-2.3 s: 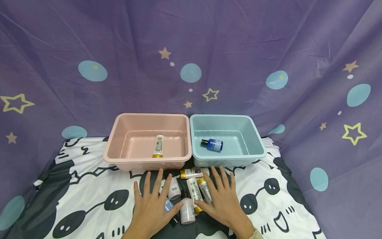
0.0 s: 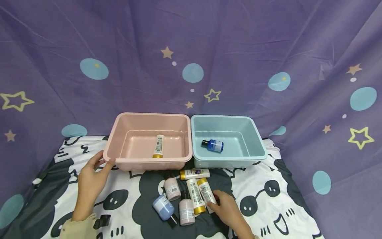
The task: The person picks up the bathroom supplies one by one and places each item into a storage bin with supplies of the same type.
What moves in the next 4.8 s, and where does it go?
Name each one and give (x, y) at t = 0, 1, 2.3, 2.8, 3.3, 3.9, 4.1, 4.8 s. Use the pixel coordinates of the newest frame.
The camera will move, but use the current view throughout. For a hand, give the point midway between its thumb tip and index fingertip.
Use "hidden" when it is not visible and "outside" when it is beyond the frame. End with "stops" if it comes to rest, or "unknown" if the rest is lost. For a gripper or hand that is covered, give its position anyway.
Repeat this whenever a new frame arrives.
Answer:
white tube with gold cap: (207, 195) (211, 189) (162, 115) (157, 124) (140, 145) stops
right hand: (204, 199) (211, 188) (164, 114) (159, 117) (170, 119) (194, 164) (196, 180) (191, 196)

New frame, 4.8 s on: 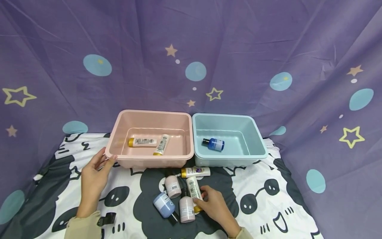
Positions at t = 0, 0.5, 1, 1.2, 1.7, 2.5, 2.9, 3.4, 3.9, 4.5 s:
white tube with gold cap and blue label: (195, 193) (195, 193) (199, 186) (200, 183) (195, 162) (165, 118) (165, 121) (147, 136) stops
right hand: (192, 194) (194, 193) (200, 185) (202, 182) (198, 161) (168, 114) (165, 114) (169, 112) (182, 122) (194, 152)

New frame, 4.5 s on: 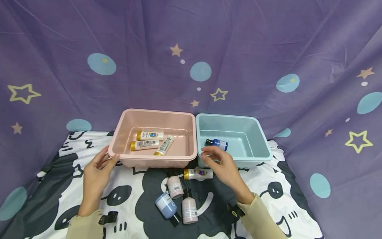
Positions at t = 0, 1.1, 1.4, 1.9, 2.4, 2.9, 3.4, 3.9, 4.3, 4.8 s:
white tube with gold cap and purple label: (198, 174) (198, 174) (198, 175) (198, 178) (197, 180) (196, 186) (197, 183) (196, 161) (181, 131) (164, 119)
right hand: (197, 154) (206, 172) (205, 174) (203, 178) (201, 181) (201, 184) (205, 181) (204, 159) (189, 129) (169, 115)

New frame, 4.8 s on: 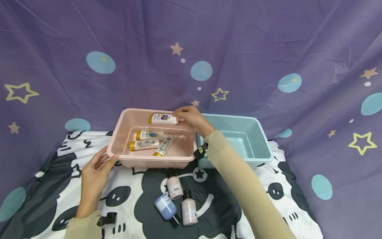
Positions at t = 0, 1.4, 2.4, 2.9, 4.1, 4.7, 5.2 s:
white tube with gold cap and purple label: (164, 119) (144, 148) stops
light blue bottle with black cap: (167, 208) (167, 208) (167, 208) (167, 208) (168, 209) (173, 210) (194, 172)
left hand: (107, 150) (107, 150) (114, 163) (151, 182) (160, 197) (163, 198) (181, 164)
right hand: (169, 115) (196, 150) (237, 161) (260, 154) (265, 153) stops

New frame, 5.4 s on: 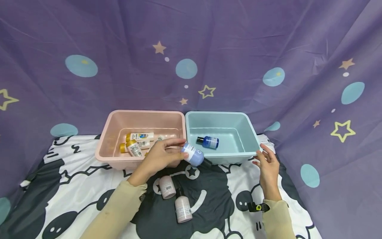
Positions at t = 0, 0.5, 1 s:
light blue bottle with black cap: (195, 156) (221, 128) (222, 122)
left hand: (182, 148) (210, 121) (215, 116)

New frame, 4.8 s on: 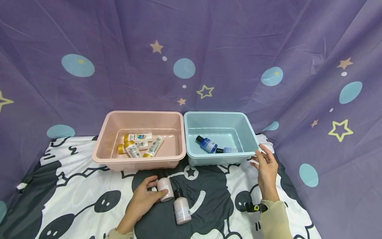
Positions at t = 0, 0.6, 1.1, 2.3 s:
pale pink bottle with black cap: (165, 188) (176, 185) (191, 166) (217, 120)
left hand: (159, 183) (169, 180) (184, 162) (213, 116)

